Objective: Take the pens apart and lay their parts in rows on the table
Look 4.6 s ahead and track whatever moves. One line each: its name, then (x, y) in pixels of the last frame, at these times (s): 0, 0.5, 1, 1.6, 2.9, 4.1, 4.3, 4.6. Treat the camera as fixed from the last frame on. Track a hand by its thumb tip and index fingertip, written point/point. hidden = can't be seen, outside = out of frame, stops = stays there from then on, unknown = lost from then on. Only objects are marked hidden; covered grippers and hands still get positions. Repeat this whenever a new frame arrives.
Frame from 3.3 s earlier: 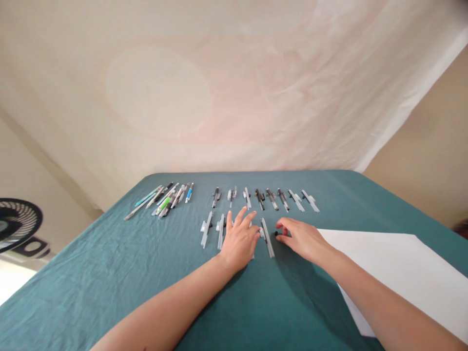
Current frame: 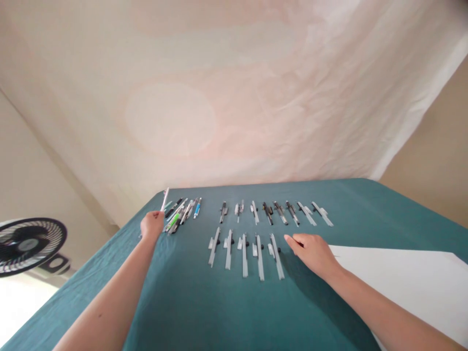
white pen with clear barrel: (164, 202) (292, 233) (271, 241) (281, 269) (264, 249) (278, 269) (275, 265) (259, 246)
left hand: (170, 211)/(169, 215) (283, 251)/(283, 259) (258, 236)/(257, 231) (260, 244)/(265, 242) (246, 233)/(248, 230) (262, 245)/(268, 247) (255, 239)/(259, 238) (241, 230)/(245, 228)
right hand: (288, 238)/(301, 254) (296, 232)/(285, 230) (286, 250)/(279, 244) (283, 266)/(278, 280) (278, 261)/(273, 268) (273, 265)/(278, 282) (276, 260)/(271, 273) (279, 259)/(276, 269)

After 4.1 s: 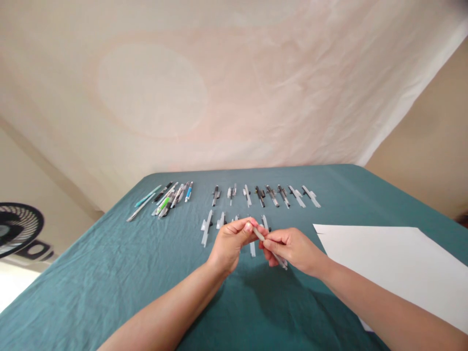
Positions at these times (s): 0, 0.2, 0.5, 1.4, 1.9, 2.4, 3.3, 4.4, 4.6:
white pen with clear barrel: (268, 246) (266, 242) (251, 225) (234, 215) (244, 222) (212, 205) (282, 236) stops
white ink refill: hidden hidden hidden (252, 227) (258, 235) (255, 225) (294, 221) (290, 226) (286, 230)
left hand: (254, 224)/(259, 227) (247, 219)/(251, 218) (232, 211)/(237, 209) (232, 212)/(231, 214) (242, 218)/(239, 219) (211, 202)/(210, 204) (287, 230)/(281, 217) (274, 210)/(272, 210) (276, 210)/(271, 208)
right hand: (264, 243)/(267, 258) (267, 238)/(261, 250) (270, 237)/(266, 247) (267, 237)/(267, 247) (264, 241)/(264, 246) (269, 237)/(270, 242) (301, 225)/(307, 232) (297, 235)/(306, 248) (291, 241)/(302, 253)

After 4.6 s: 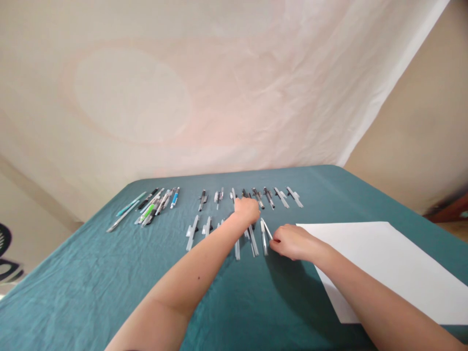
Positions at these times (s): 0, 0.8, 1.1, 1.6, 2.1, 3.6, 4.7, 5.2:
white pen with pale blue end: hidden hidden hidden hidden hidden hidden (154, 184) (278, 210)
left hand: (260, 212)/(256, 210) (257, 213)/(257, 213) (256, 213)/(257, 213) (266, 220)/(267, 222) (269, 239)/(263, 235) (139, 218)/(138, 217) (153, 196)/(157, 197) (283, 225)/(288, 232)
right hand: (273, 242)/(284, 254) (281, 231)/(281, 229) (282, 225)/(287, 228) (281, 224)/(289, 229) (276, 222)/(281, 225) (274, 214)/(282, 227) unknown

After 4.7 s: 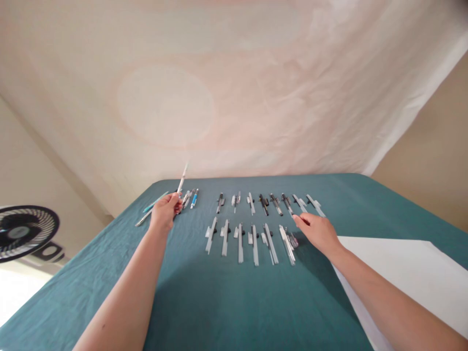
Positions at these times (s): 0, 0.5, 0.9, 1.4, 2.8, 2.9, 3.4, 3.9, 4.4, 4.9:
white pen with pale blue end: (181, 184) (303, 217) (297, 212) (302, 209) (308, 203) (306, 204) (284, 218) (282, 226) (282, 227) (283, 229)
left hand: (180, 195)/(183, 197) (309, 233)/(313, 241) (303, 230)/(308, 237) (306, 235)/(312, 238) (310, 221)/(313, 229) (303, 223)/(303, 228) (270, 200)/(271, 199) (269, 200)/(274, 201) (271, 202)/(275, 203) (273, 205)/(276, 205)

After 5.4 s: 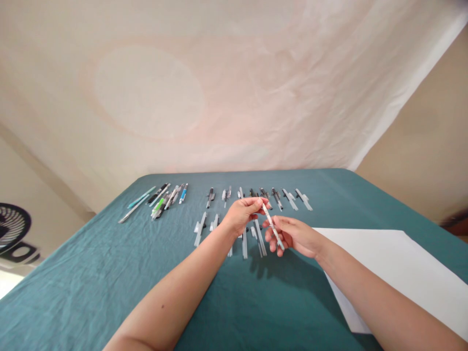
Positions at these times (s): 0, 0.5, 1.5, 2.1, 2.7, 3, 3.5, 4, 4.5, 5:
white pen with pale blue end: (273, 226) (274, 228) (274, 230) (275, 224) (305, 228) (303, 239) (301, 231) (302, 238) (297, 242) (297, 242)
thin dark ink refill: hidden hidden (240, 196) (270, 220) (302, 230) (300, 239) (301, 238) hidden hidden hidden
left hand: (263, 202)/(267, 202) (263, 202)/(267, 203) (224, 179)/(225, 179) (264, 202)/(265, 203) (255, 199)/(257, 198) (256, 200)/(258, 199) (259, 204)/(261, 201) (261, 205)/(263, 203) (271, 211)/(268, 211) (281, 221)/(278, 222)
right hand: (275, 222)/(270, 229) (274, 224)/(271, 231) (272, 229)/(271, 232) (272, 222)/(270, 226) (300, 228)/(306, 234) (297, 234)/(306, 244) (297, 225)/(304, 230) (294, 226)/(301, 229) (282, 216)/(284, 217) (283, 222)/(284, 222)

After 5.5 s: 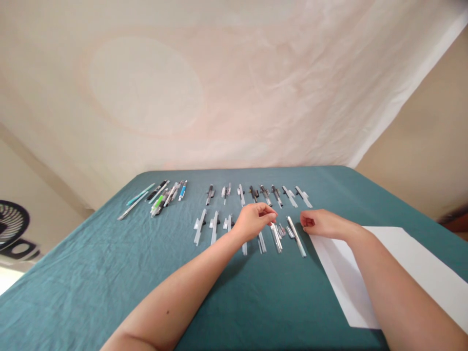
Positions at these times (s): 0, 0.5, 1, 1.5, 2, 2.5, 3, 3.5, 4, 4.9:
gray translucent pen: hidden hidden hidden hidden (156, 196) (154, 192) (194, 191) (241, 214) (240, 220) (241, 220)
left hand: (276, 217)/(277, 218) (275, 215)/(274, 218) (235, 185)/(231, 195) (153, 200)/(152, 200) (156, 209)/(153, 211) (149, 201)/(149, 202) (184, 198)/(188, 196) (234, 213)/(235, 209) (239, 216)/(243, 216) (221, 209)/(226, 208)
right hand: (308, 229)/(304, 228) (302, 233)/(301, 233) (302, 218)/(301, 220) (300, 210)/(299, 211) (301, 214)/(303, 217) (298, 214)/(307, 226) (313, 215)/(321, 223) (264, 223)/(259, 229) (261, 234)/(267, 244) (259, 233)/(254, 239)

